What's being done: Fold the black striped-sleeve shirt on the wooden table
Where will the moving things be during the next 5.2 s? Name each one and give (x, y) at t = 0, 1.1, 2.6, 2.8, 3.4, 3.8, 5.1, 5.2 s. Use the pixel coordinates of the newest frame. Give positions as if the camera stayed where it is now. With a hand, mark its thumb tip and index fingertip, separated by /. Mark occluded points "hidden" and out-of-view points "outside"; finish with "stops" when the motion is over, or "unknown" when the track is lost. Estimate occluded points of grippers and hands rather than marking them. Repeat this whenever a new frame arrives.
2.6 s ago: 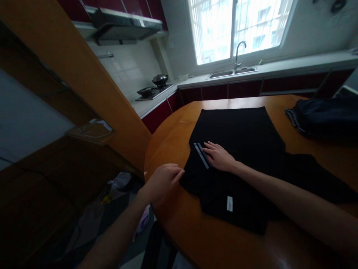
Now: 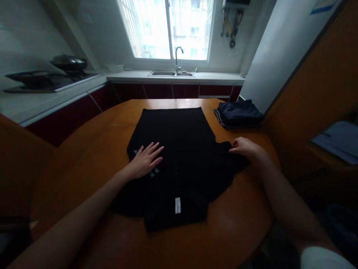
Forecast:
left hand: (161, 158)/(163, 148) (161, 158)/(163, 148) (193, 154)/(187, 149) (194, 156)/(189, 159) (195, 150)/(190, 153) (194, 142)/(193, 144) (192, 159)/(194, 159) (192, 158)/(194, 159)
right hand: (230, 152)/(233, 151) (219, 137)/(215, 137) (213, 136)/(214, 142) (213, 135)/(213, 141) (211, 136)/(213, 142) (211, 140)/(212, 143) (218, 189)/(210, 169) (224, 195)/(216, 173)

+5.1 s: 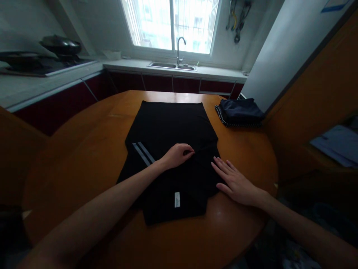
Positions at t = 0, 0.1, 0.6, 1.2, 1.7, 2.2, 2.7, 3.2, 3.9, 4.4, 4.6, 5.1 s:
left hand: (193, 154)/(195, 155) (192, 154)/(194, 155) (194, 154)/(196, 156) (156, 136)/(160, 133) (148, 141)/(148, 138) (145, 141)/(143, 142) (159, 148)/(157, 139) (156, 144)/(151, 135) (138, 132)/(137, 126) (124, 125)/(130, 123) (105, 124)/(112, 128) (130, 142)/(128, 142)
right hand: (217, 185)/(210, 165) (222, 190)/(216, 169) (203, 141)/(200, 133) (187, 152)/(189, 139) (198, 138)/(197, 134) (188, 154)/(188, 142) (191, 150)/(192, 139) (193, 145)/(196, 135) (225, 124)/(222, 122) (213, 130)/(212, 128) (217, 131)/(215, 130) (215, 134)/(212, 132)

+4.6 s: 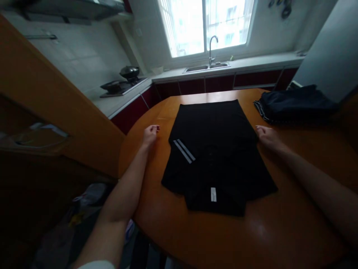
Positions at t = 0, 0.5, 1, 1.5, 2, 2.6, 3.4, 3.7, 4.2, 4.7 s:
black striped-sleeve polo shirt: (211, 143) (211, 144) (211, 143) (211, 143) (211, 143) (211, 143) (210, 144) (211, 150) stops
left hand: (156, 123)/(160, 126) (172, 138)/(171, 138) (194, 145)/(193, 137) (194, 145)/(193, 136) (198, 147)/(200, 136) (192, 215)/(208, 176) (182, 196)/(200, 190) (185, 209)/(204, 201) (183, 209)/(202, 202) (191, 183)/(189, 185)
right hand: (257, 128)/(254, 127) (254, 131)/(250, 129) (224, 150)/(223, 138) (223, 151)/(221, 141) (224, 151)/(223, 140) (234, 202)/(220, 173) (249, 202)/(230, 196) (254, 213)/(235, 206) (255, 217)/(239, 212) (250, 187)/(253, 192)

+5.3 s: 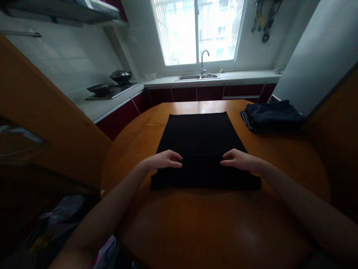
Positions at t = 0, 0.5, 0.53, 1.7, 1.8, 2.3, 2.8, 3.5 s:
black striped-sleeve polo shirt: (201, 153) (203, 161) stops
left hand: (183, 167)/(182, 163) (168, 224)/(192, 208) (168, 227)/(192, 211) (186, 200)/(190, 183) (197, 213)/(203, 189) (198, 220)/(199, 190) (194, 219)/(195, 189) (197, 218)/(201, 189)
right hand: (219, 165)/(229, 167) (241, 226)/(233, 227) (241, 228)/(231, 227) (227, 194)/(223, 185) (219, 203)/(210, 186) (213, 218)/(207, 191) (220, 213)/(221, 183) (224, 212)/(220, 184)

